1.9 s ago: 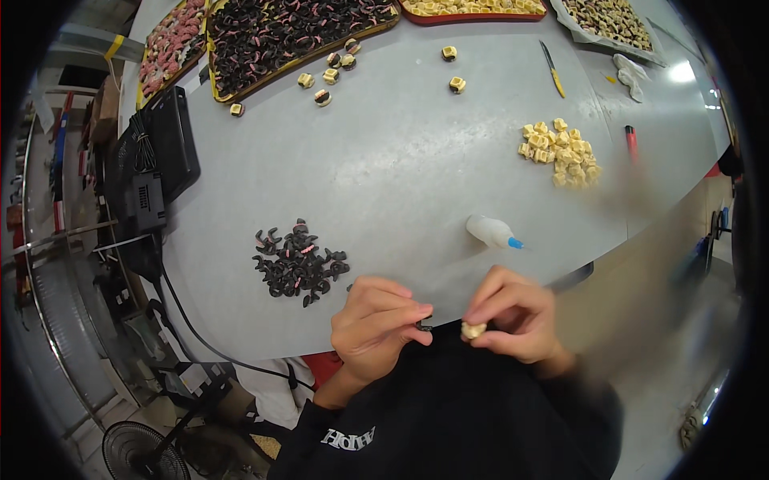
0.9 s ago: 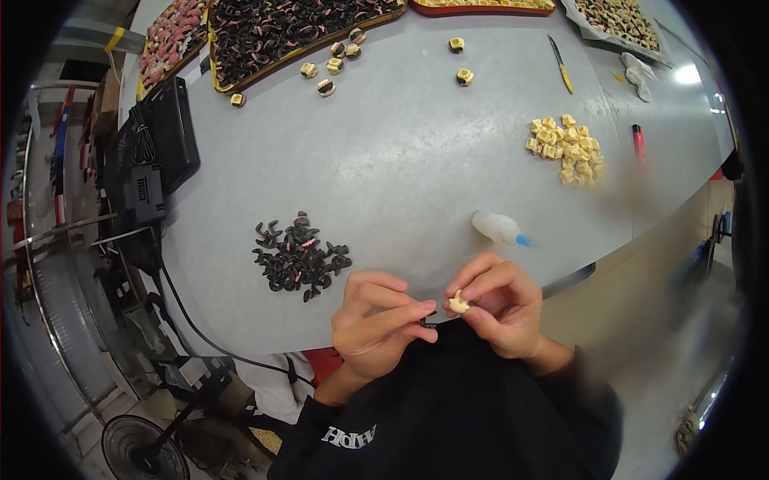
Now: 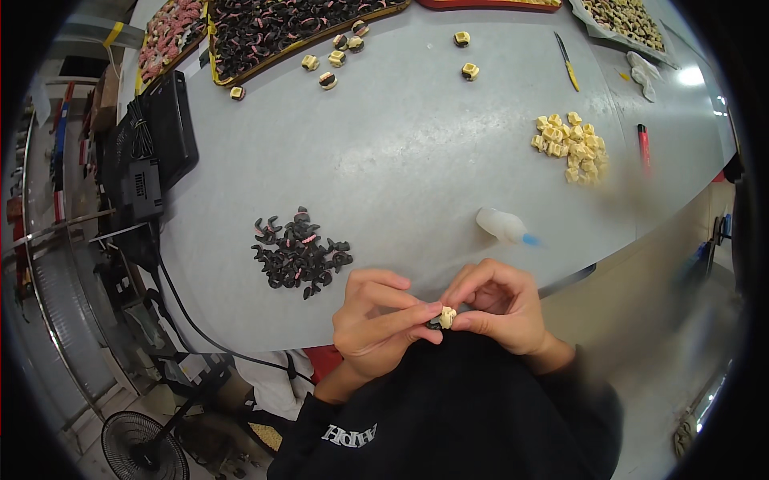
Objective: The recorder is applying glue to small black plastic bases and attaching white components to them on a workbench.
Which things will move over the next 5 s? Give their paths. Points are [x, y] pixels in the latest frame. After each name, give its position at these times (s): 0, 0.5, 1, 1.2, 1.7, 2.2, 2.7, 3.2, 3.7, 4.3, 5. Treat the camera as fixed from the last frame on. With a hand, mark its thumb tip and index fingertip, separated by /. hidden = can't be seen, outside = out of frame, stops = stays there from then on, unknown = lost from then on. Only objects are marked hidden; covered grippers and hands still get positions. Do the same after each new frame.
glue bottle with blue nozzle: [503, 224] [503, 224] [503, 224] [503, 224] [503, 224] [503, 224] [503, 224] [503, 224] [503, 224] [510, 223] [527, 237]
curved black plastic base: [435, 322] [419, 314] [397, 322] [397, 317] [420, 323] [433, 329] [437, 336] [387, 149] [388, 30] stops
cream plastic component: [447, 317] [426, 319] [402, 327] [402, 322] [415, 325] [428, 332] [445, 337] [380, 153] [384, 29] stops
curved black plastic base: hidden [357, 279] [357, 279] [357, 279] [357, 279] [357, 279] [357, 279] hidden hidden hidden [420, 299]
left hand: [442, 333]/[435, 306] [448, 327]/[432, 288] [416, 316]/[414, 306] [414, 328]/[418, 306] [412, 350]/[428, 301] [433, 354]/[446, 306] [464, 356]/[449, 316] [404, 216]/[366, 173] [364, 290]/[358, 275] [405, 296]/[402, 283] [426, 304]/[411, 270]
right hand: [456, 324]/[456, 301] [439, 322]/[435, 311] [447, 315]/[437, 308] [445, 324]/[443, 296] [429, 330]/[423, 308] unknown

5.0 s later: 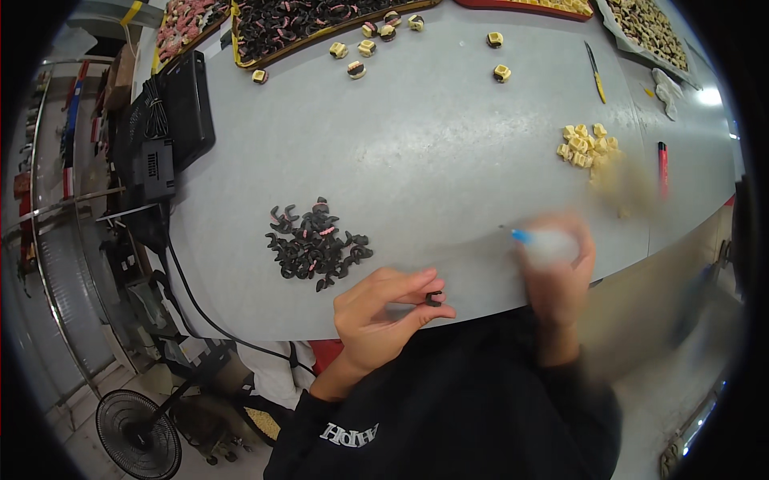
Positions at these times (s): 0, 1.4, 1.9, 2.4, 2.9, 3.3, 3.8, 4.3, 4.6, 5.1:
glue bottle with blue nozzle: [548, 246] [526, 265] [532, 261] [530, 263] [533, 260] [553, 248] [526, 221] stops
curved black plastic base: [434, 299] [447, 303] [447, 304] [451, 304] [450, 303] [444, 301] [436, 303] [436, 302] [436, 302] [445, 316]
left hand: [440, 305]/[428, 269] [462, 314]/[444, 274] [462, 314]/[443, 273] [464, 317]/[448, 273] [462, 316]/[448, 271] [457, 309]/[435, 263] [441, 309]/[424, 269] [442, 308]/[427, 269] [447, 308]/[431, 273] [456, 317]/[445, 293]
right hand: [546, 268]/[541, 232] [542, 265]/[530, 241] [546, 260]/[534, 238] [542, 265]/[533, 240] [546, 258]/[534, 236] [574, 261]/[565, 227] [517, 237]/[539, 211] [587, 191]/[606, 183] [600, 228]/[613, 218] [476, 328]/[484, 312]

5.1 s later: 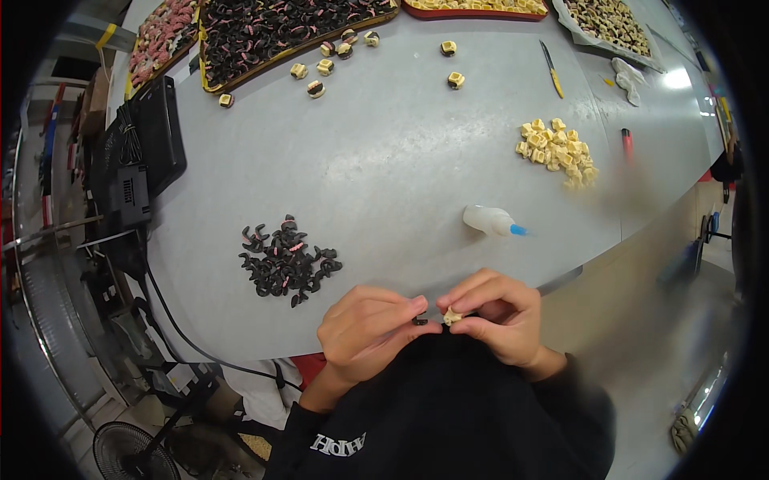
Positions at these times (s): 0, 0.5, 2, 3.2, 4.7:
curved black plastic base: [419, 320] [423, 320] [425, 334] [427, 339] [312, 85]
cream plastic component: [452, 317] [434, 316] [430, 340] [431, 340] [312, 81]
left hand: [431, 321]/[416, 298] [433, 326]/[419, 302] [431, 339]/[425, 317] [414, 327]/[425, 332] [319, 282]/[306, 270]
right hand: [451, 330]/[457, 313] [444, 325]/[445, 303] [439, 345]/[459, 288] [434, 352]/[462, 295] [461, 282]/[456, 256]

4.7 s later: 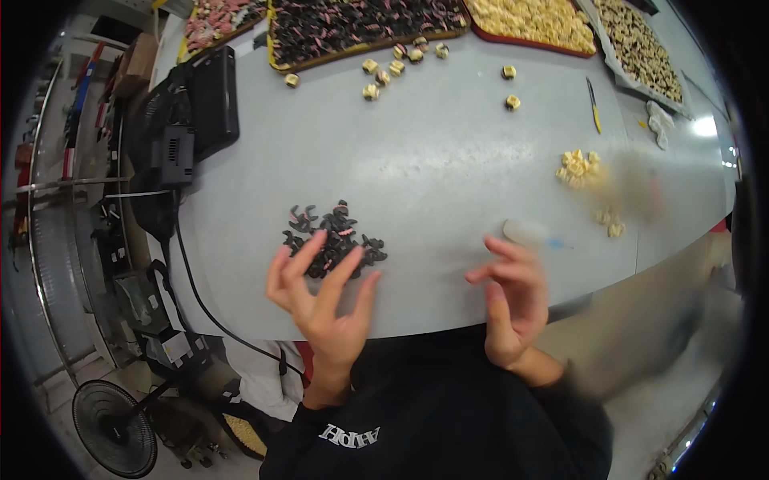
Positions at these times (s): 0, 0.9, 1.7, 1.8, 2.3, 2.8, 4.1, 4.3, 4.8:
glue bottle with blue nozzle: [527, 233] [531, 237] [513, 239] [512, 232] [526, 233] [534, 236] [568, 266] stops
left hand: [358, 272]/[350, 258] [356, 262]/[352, 267] [312, 260]/[307, 245] [315, 262]/[310, 247] [355, 273]/[347, 265] [385, 293]/[370, 286] [481, 316]/[470, 299] [488, 327]/[465, 304] [486, 324]/[473, 303]
right hand: [496, 287]/[497, 262] [540, 252]/[559, 228] [497, 248]/[514, 227] [502, 241]/[519, 221] [515, 235]/[534, 217] [523, 238]/[543, 220] [593, 261]/[565, 243] [581, 264]/[559, 246] unknown

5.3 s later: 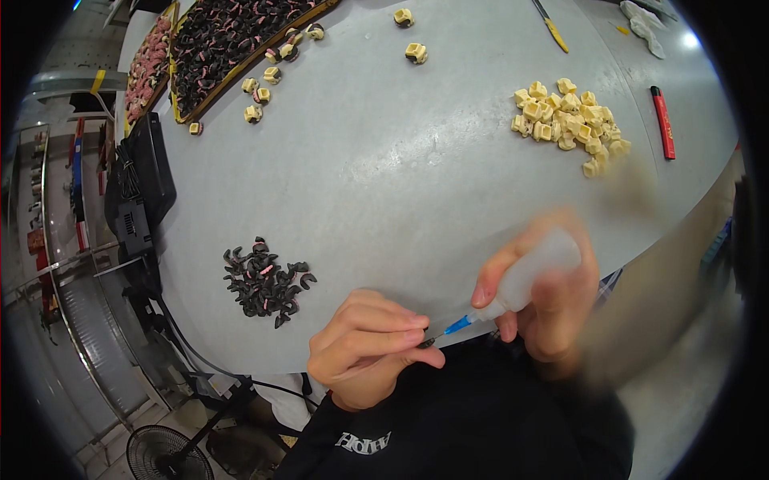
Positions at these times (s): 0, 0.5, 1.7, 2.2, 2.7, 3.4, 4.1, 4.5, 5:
glue bottle with blue nozzle: [531, 275] [538, 276] [528, 248] [495, 222] stops
curved black plastic base: [427, 341] [429, 338] [396, 323] [410, 322] [406, 328] [426, 367] [453, 338] [455, 371] [427, 389]
cream plastic component: hidden hidden hidden [627, 182] [635, 181] [437, 371] [447, 355] [450, 383] [423, 397]
left hand: [448, 354]/[417, 335] [448, 350]/[391, 298] [425, 339]/[347, 295] [430, 337]/[367, 306] [429, 348]/[368, 314] [441, 382]/[408, 356] [433, 369]/[400, 358] [447, 373]/[432, 353] [438, 369]/[434, 372]
right hand: [572, 267]/[525, 234] [557, 274]/[538, 240] [501, 260]/[551, 228] [620, 203]/[639, 188] [640, 202]/[642, 190] [448, 374]/[450, 335] [442, 367]/[431, 319] [462, 393]/[445, 359] [428, 395]/[455, 341]

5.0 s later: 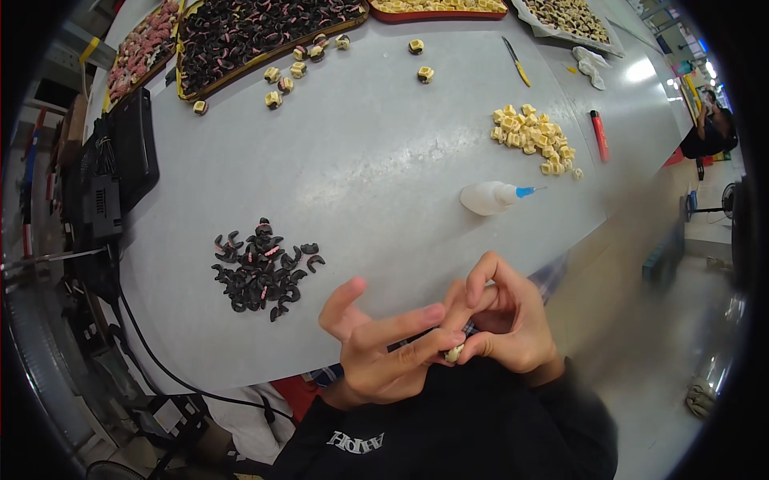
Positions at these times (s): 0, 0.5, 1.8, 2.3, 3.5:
glue bottle with blue nozzle: [490, 197] [490, 197] [490, 197] [490, 197] [515, 260]
curved black plastic base: [448, 353] [441, 352] [297, 86] stops
cream plastic component: [454, 352] [447, 350] [297, 82] stops
curved black plastic base: hidden hidden [389, 308] [399, 351] [415, 340]
left hand: [451, 335]/[458, 326] [449, 341]/[455, 343] [388, 317]/[377, 293] [409, 358]/[397, 339] [433, 353]/[400, 335]
right hand: [455, 353]/[471, 296] [451, 356]/[477, 299] [401, 312]/[397, 297] [421, 346]/[424, 339] [562, 247]/[512, 229]

